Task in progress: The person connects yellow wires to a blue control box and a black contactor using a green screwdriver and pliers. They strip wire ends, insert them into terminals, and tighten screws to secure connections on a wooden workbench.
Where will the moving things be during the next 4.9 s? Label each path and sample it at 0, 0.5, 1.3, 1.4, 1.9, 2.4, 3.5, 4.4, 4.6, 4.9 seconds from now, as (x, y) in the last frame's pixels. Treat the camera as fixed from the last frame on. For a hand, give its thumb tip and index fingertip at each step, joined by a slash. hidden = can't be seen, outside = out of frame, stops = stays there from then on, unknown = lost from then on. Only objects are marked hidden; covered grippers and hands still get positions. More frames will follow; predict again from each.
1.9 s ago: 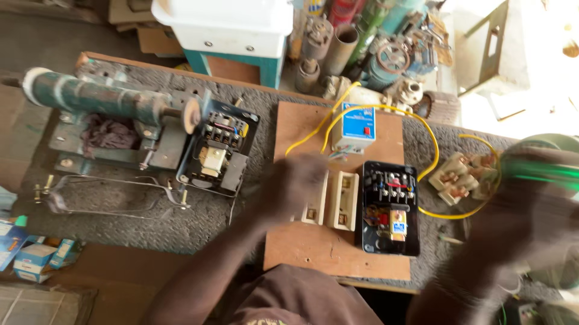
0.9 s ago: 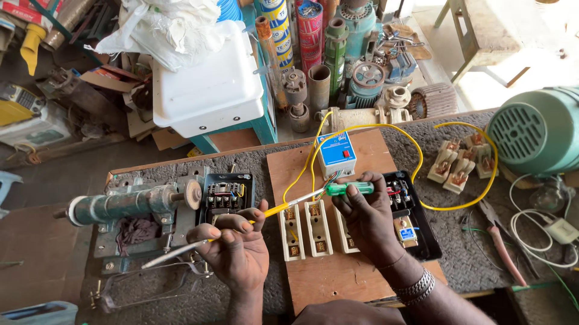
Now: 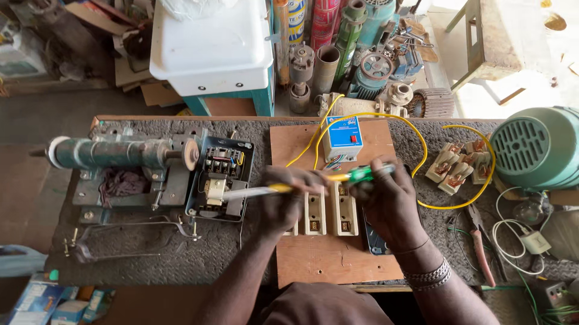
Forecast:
screwdriver with green handle and yellow shaft: (330, 179) (485, 169) (396, 149) (395, 151) (390, 169) (393, 171) (403, 191) (398, 212) (405, 222) (404, 232)
left hand: (299, 190)/(295, 182) (361, 184)/(348, 159) (382, 173)/(387, 163) (382, 174)/(385, 164) (375, 186)/(380, 178) (379, 187)/(384, 180) (386, 197)/(390, 195) (394, 218)/(394, 222) (396, 223)/(395, 226) (399, 233)/(397, 236)
right hand: (374, 162)/(373, 163) (490, 168)/(542, 145) (407, 152)/(414, 123) (407, 153)/(410, 128) (402, 172)/(401, 150) (408, 172)/(423, 157) (430, 183)/(417, 188) (419, 195)/(420, 206) (429, 206)/(425, 217) (434, 224)/(430, 230)

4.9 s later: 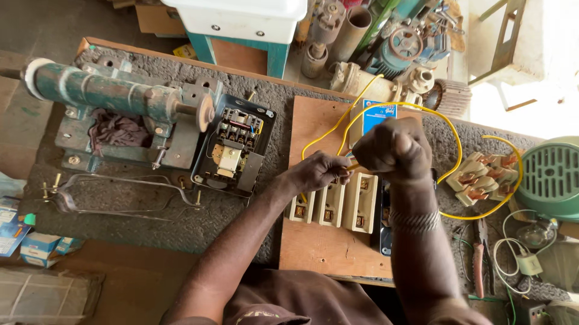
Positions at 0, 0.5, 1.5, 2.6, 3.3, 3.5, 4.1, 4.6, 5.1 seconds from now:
screwdriver with green handle and yellow shaft: (360, 164) (366, 195) (374, 242) (341, 223) (331, 207) (327, 206) (336, 205) (325, 233) (332, 252)
left hand: (355, 172)/(351, 177) (356, 191)/(348, 197) (360, 220)/(366, 220) (341, 208)/(340, 206) (330, 200)/(332, 195) (328, 200)/(332, 194) (319, 206)/(324, 201) (311, 222)/(316, 223) (312, 233)/(319, 234)
right hand: (412, 141)/(402, 159) (417, 194)/(411, 199) (420, 215)/(404, 225) (369, 224)/(356, 218) (352, 198)/(342, 200) (349, 197)/(341, 200) (345, 217)/(341, 217) (326, 250)/(335, 245) (326, 283)/(337, 266)

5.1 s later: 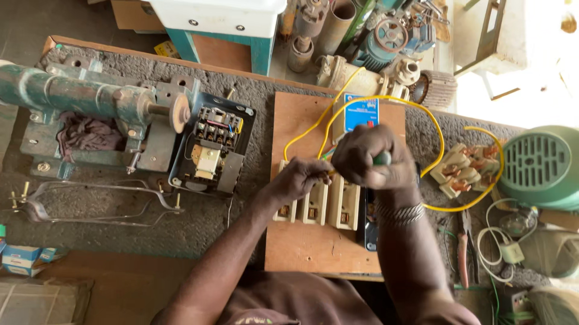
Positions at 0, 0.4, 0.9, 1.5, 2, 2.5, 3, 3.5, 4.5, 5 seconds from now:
screwdriver with green handle and yellow shaft: (366, 162) (368, 187) (356, 203) (363, 208) (371, 227) (383, 220) (551, 208) (511, 257) stops
long yellow wire: (442, 146) (442, 146) (442, 146) (442, 146) (442, 146) (442, 146) (489, 223) (522, 197) (507, 203) (486, 208)
left hand: (329, 172)/(338, 171) (341, 188)/(346, 187) (339, 196)/(347, 195) (354, 202)/(355, 203) (361, 209)/(362, 213) (369, 209)/(370, 207) (365, 177)/(358, 169) (364, 190)/(362, 180) (353, 188)/(350, 178) (338, 184)/(318, 169)
right hand: (378, 168)/(380, 166) (374, 200)/(379, 200) (406, 196)/(385, 206) (416, 195)/(393, 203) (413, 233)/(408, 231) (436, 197)/(412, 207) (535, 197)/(539, 188) (457, 195)/(462, 176) (373, 171)/(365, 174) (379, 183)/(370, 183)

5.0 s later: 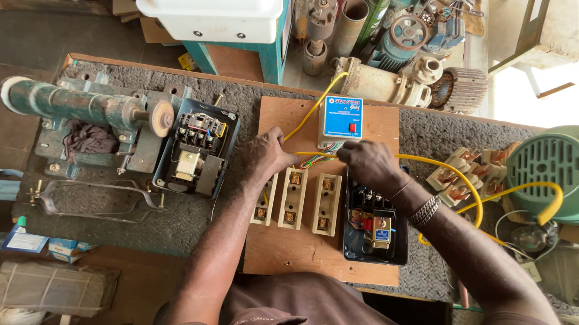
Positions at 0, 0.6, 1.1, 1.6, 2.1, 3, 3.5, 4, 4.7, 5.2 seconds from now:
long yellow wire: (439, 162) (476, 174) (456, 166) (445, 152) (435, 147) (431, 133) (427, 100) (458, 106) (449, 81) (442, 59)
pliers with pink handle: (462, 291) (462, 291) (462, 291) (462, 291) (462, 291) (462, 291) (462, 291) (454, 253) (444, 207) (531, 211)
left hand: (304, 158)/(283, 143) (313, 158)/(287, 136) (305, 146)/(282, 128) (295, 142)/(276, 121) (292, 136)/(268, 115) (282, 128)/(258, 104) (298, 96)/(283, 66) (393, 75)/(395, 68) (383, 60)/(381, 56) (387, 40)/(381, 42)
right hand: (353, 158)/(343, 159) (404, 163)/(402, 158) (421, 158)/(421, 147) (408, 140)/(417, 138) (402, 137)/(414, 135) (402, 121)/(404, 118) (403, 95)/(407, 86) (402, 80)/(410, 67) (449, 207)/(463, 191) (511, 225)/(502, 219)

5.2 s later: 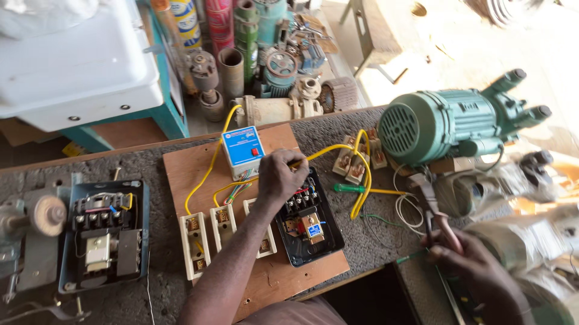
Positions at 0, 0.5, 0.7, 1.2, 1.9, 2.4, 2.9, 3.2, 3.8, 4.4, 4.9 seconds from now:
long yellow wire: (344, 146) (329, 145) (332, 150) (329, 153) (325, 144) (326, 136) (321, 135) (321, 129) (319, 132) (319, 127) (312, 138)
pliers with pink handle: (437, 217) (336, 194) (332, 189) (322, 190) (367, 200) (320, 180) (303, 168) (299, 162) (295, 166) (296, 160) (286, 153)
left hand: (308, 159)/(304, 159) (299, 162)/(295, 167) (302, 168)/(297, 168) (301, 172)/(297, 169) (296, 161)/(293, 162) (290, 151)/(286, 152) (285, 152)/(282, 148) (279, 145)/(278, 143) (278, 148)/(274, 148) (283, 165)/(273, 156) (306, 164)/(302, 175)
right hand: (431, 249)/(425, 242) (344, 234)/(326, 200) (342, 231)/(325, 198) (334, 232)/(314, 199) (360, 235)/(369, 205) (333, 225)/(318, 199) (314, 207)/(305, 197) (309, 190)/(306, 179) (294, 184)/(300, 187) (299, 192)/(300, 191) (292, 184)/(285, 182)

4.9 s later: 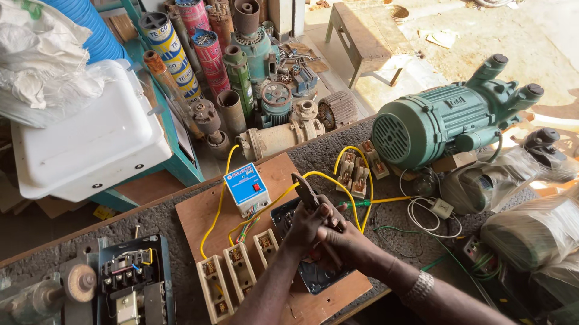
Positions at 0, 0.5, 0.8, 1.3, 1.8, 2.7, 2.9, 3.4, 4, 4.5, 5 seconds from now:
long yellow wire: (330, 179) (329, 183) (333, 186) (327, 170) (327, 169) (321, 177) (320, 175) (333, 178) (330, 178) (331, 179) (328, 197)
pliers with pink handle: (309, 200) (303, 198) (307, 201) (307, 200) (309, 203) (303, 205) (302, 204) (317, 208) (312, 213) (311, 212) (350, 207)
left hand: (330, 206)/(328, 215) (322, 209)/(324, 216) (324, 208)/(323, 224) (314, 218)/(298, 219) (286, 185)/(287, 185) (280, 193)/(285, 191) (280, 192)/(283, 192) (290, 195)/(294, 191) (293, 196)/(291, 200) (293, 197)/(292, 200) (268, 185)/(261, 180)
right hand: (321, 227)/(313, 223) (311, 240)/(315, 222) (309, 243)/(317, 236) (316, 228)/(314, 226) (324, 255)/(302, 228) (316, 228)/(304, 232) (302, 232)/(301, 241) (330, 225)/(328, 228) (320, 242)/(312, 240) (320, 237)/(318, 237) (352, 231)/(341, 233)

